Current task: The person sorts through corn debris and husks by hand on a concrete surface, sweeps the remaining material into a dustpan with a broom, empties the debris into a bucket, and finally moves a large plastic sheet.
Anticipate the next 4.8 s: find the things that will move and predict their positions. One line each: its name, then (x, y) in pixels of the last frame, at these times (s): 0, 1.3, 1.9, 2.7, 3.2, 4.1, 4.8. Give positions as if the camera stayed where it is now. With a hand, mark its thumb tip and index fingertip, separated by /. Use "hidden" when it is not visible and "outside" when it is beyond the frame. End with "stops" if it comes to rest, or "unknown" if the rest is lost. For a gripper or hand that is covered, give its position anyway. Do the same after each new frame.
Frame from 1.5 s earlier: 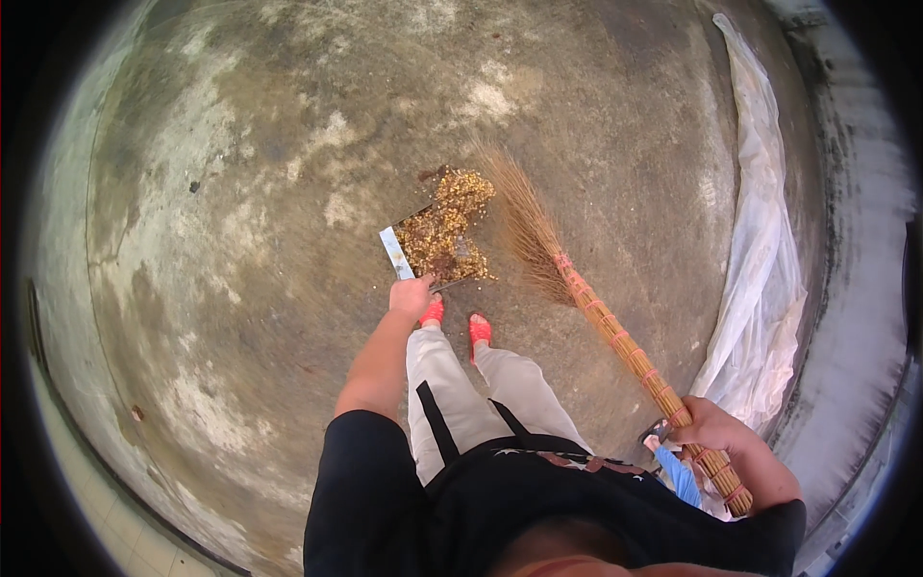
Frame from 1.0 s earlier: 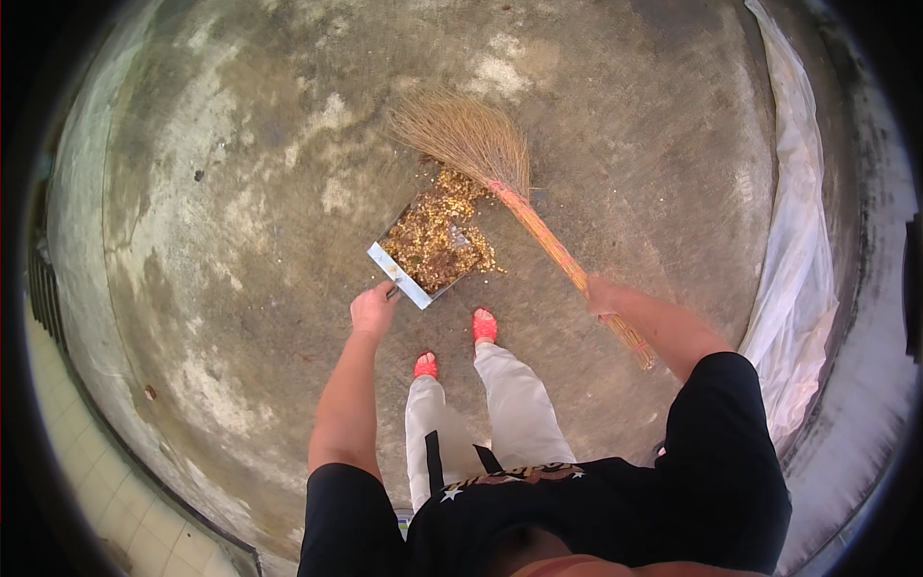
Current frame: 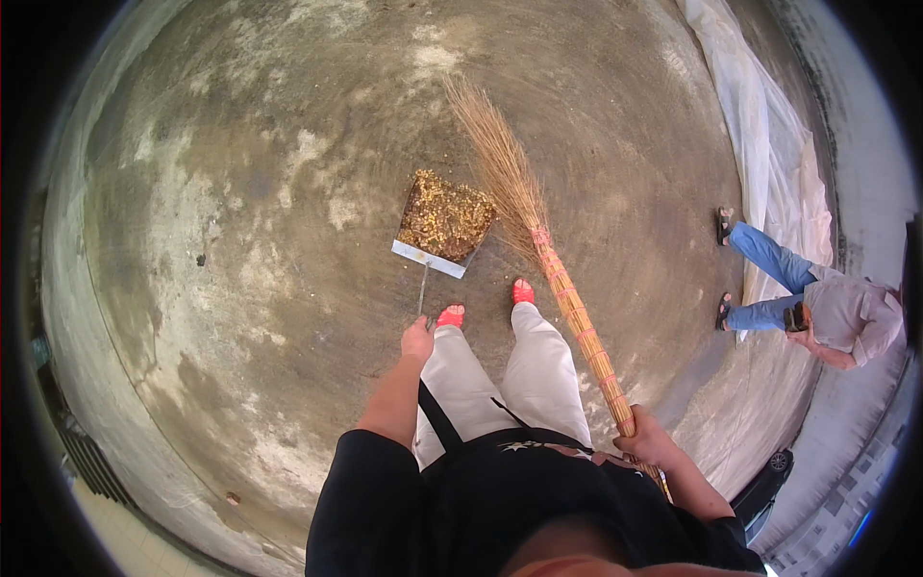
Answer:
straw broom: (548, 257) (556, 458) outside outside outside outside outside
long-handled metal dustpan: (443, 224) (510, 338) (612, 559) outside outside outside (579, 517)
left hand: (432, 325)/(425, 325) (545, 383)/(525, 359) (656, 560)/(655, 556) outside outside outside (601, 522)/(601, 521)
right hand: (617, 440)/(625, 422) (488, 530)/(490, 520) outside outside outside outside outside

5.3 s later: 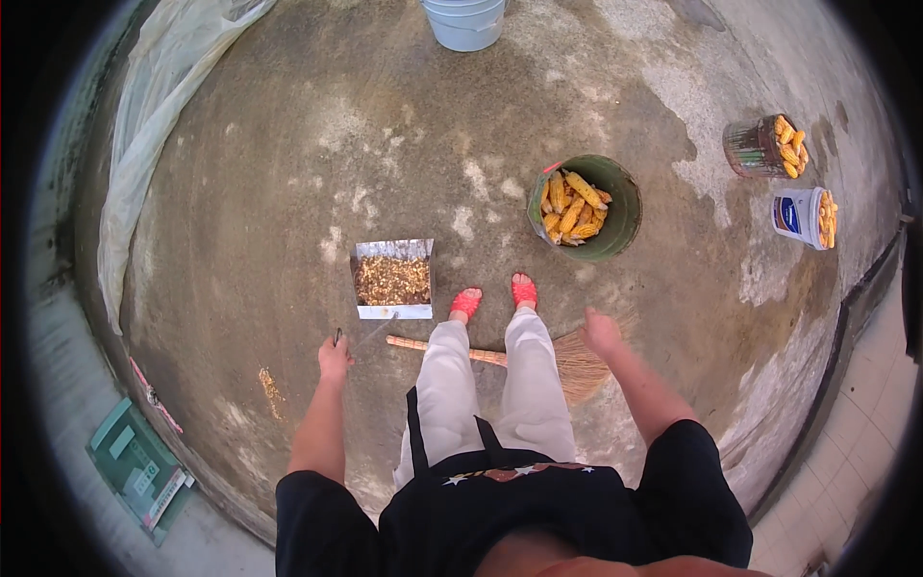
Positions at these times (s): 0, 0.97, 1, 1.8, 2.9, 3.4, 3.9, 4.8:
long-handled metal dustpan: (392, 280) (367, 326) (364, 331) (414, 406) stops
silver metal bucket with green stripes and green interior: (584, 208) (548, 200) (537, 207) (311, 418) (295, 411) (300, 415) (308, 417) (318, 423)
left hand: (342, 341)/(344, 349) (335, 437)/(345, 441) (338, 441)/(348, 445) (413, 460)/(418, 460) (345, 417)/(346, 411) (359, 421)/(359, 416) (377, 404)/(376, 401) (400, 390)/(398, 383)
right hand: (582, 331)/(587, 318) (567, 217)/(562, 209) (558, 226)/(553, 218) (351, 416)/(351, 410) (287, 389)/(290, 383) (295, 390)/(299, 384) (300, 398)/(301, 391) (312, 415)/(309, 408)

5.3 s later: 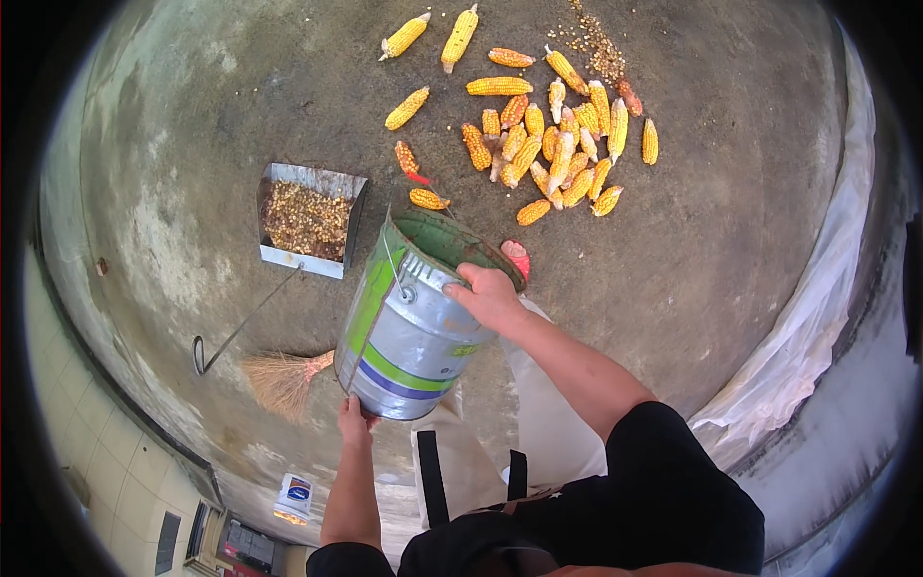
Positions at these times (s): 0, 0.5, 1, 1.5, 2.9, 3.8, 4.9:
long-handled metal dustpan: (309, 221) (309, 221) (301, 231) (277, 381) (227, 326) (239, 268) (371, 472)
silver metal bucket with green stripes and green interior: (421, 312) (425, 320) (436, 275) (258, 189) (269, 253) stops
left hand: (353, 393)/(362, 397) (291, 397)/(277, 392) (228, 378)/(230, 386) (252, 533)/(252, 519) outside (516, 386)/(509, 367) (377, 543)/(381, 545)
right hand: (448, 292)/(463, 287) (445, 381)/(465, 376) (456, 343)/(483, 347) (258, 283)/(263, 276) (281, 393)/(289, 396) (373, 450)/(372, 417) (402, 356)/(399, 337)

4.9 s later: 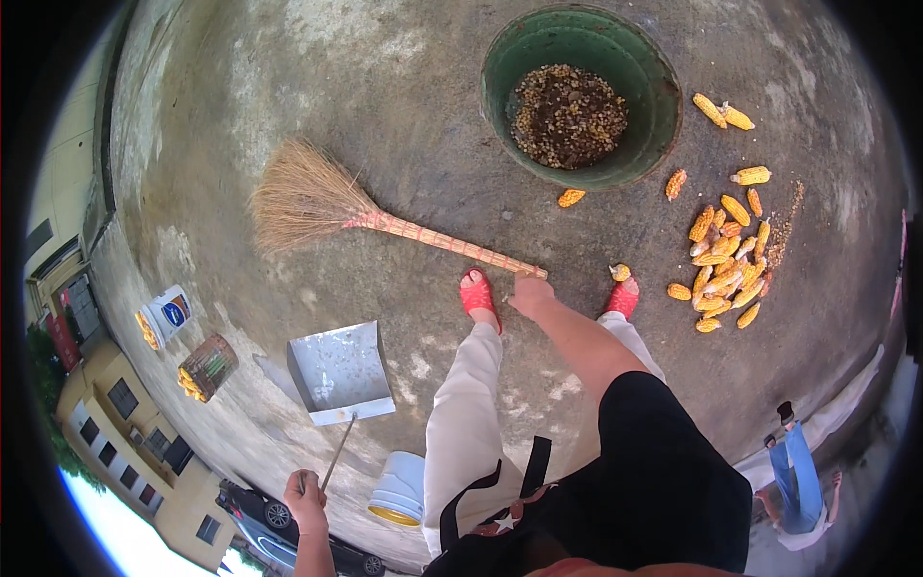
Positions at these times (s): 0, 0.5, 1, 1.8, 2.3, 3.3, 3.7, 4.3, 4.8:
straw broom: (382, 221) (355, 220) (316, 35) (892, 210) hidden hidden (834, 65) hidden hidden
long-handled metal dustpan: (340, 374) (401, 411) (349, 330) (331, 258) (295, 190) (346, 206) outside hidden hidden
left hand: (312, 475)/(315, 480) (323, 479)/(321, 483) (272, 437)/(275, 438) (141, 369)/(149, 379) (73, 351)/(78, 386) (84, 295)/(85, 307) unknown
right hand: (510, 298)/(521, 280) (492, 288)/(496, 275) (368, 79)/(382, 90) (873, 313)/(864, 302) (870, 439)/(864, 411) unknown

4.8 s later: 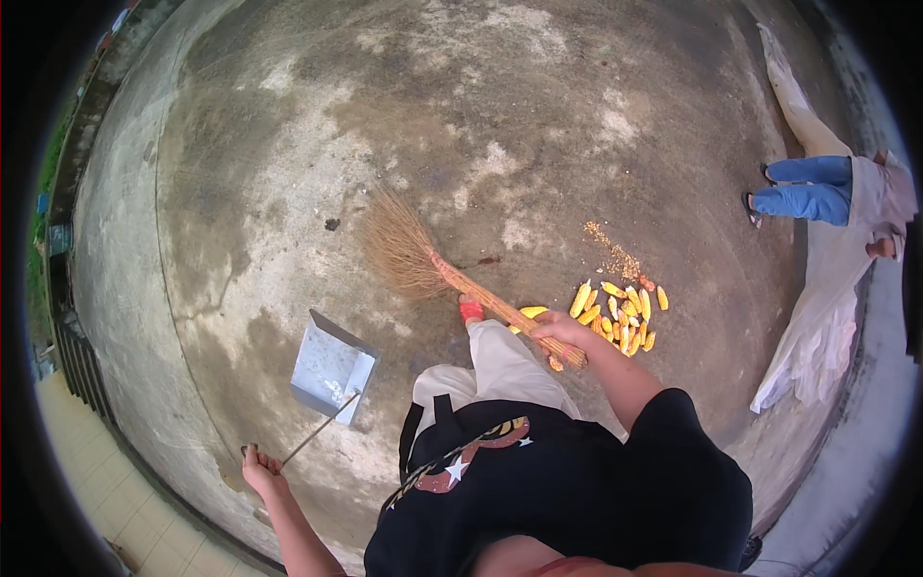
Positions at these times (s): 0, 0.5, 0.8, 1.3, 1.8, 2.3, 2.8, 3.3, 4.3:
straw broom: (459, 280) (614, 292) (619, 249) (648, 176) (740, 223) (794, 206) (807, 213) (807, 251) (691, 290)
long-handled metal dustpan: (333, 369) (341, 230) (369, 176) (496, 142) (614, 116) (681, 121) (718, 148) (715, 135) (627, 154)
left hand: (252, 443)/(256, 456) (246, 257)/(241, 267) (279, 168)/(270, 177) (413, 97)/(404, 101) (573, 44)/(567, 43) (672, 71)/(668, 67) (709, 101)/(706, 97) (706, 94)/(705, 91) (615, 83)/(611, 79)
right hand: (534, 334)/(531, 324) (617, 391)/(621, 380) (602, 357)/(604, 345) (626, 213)/(615, 212) (710, 310)/(697, 301) (784, 267)/(772, 263) (803, 264)/(792, 263) (789, 298)/(791, 298) (644, 386)/(650, 375)

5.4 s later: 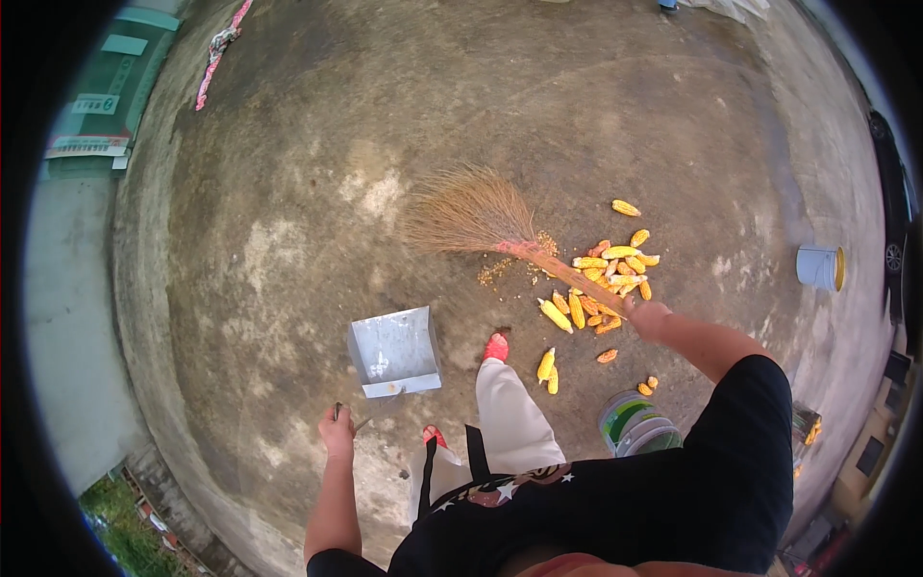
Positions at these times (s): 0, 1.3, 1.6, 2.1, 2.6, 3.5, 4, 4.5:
straw broom: (526, 251) (486, 342) (489, 346) (481, 340) (431, 377) (385, 424) (500, 425) (367, 469)
long-handled metal dustpan: (394, 352) (415, 311) (417, 310) (420, 309) (394, 310) (351, 366) (369, 392) (355, 406)
left hand: (346, 405)/(345, 414) (410, 339)/(407, 332) (409, 336)/(404, 331) (413, 333)/(410, 327) (405, 342)/(402, 334) (323, 381)/(320, 379) (335, 419)/(331, 414) (345, 433)/(341, 427)
right hand: (641, 327)/(632, 298) (467, 493)/(486, 476) (465, 477)/(480, 462) (462, 470)/(475, 457) (450, 548)/(460, 527) (469, 534)/(472, 513) (492, 532)/(504, 521) outside/(441, 574)

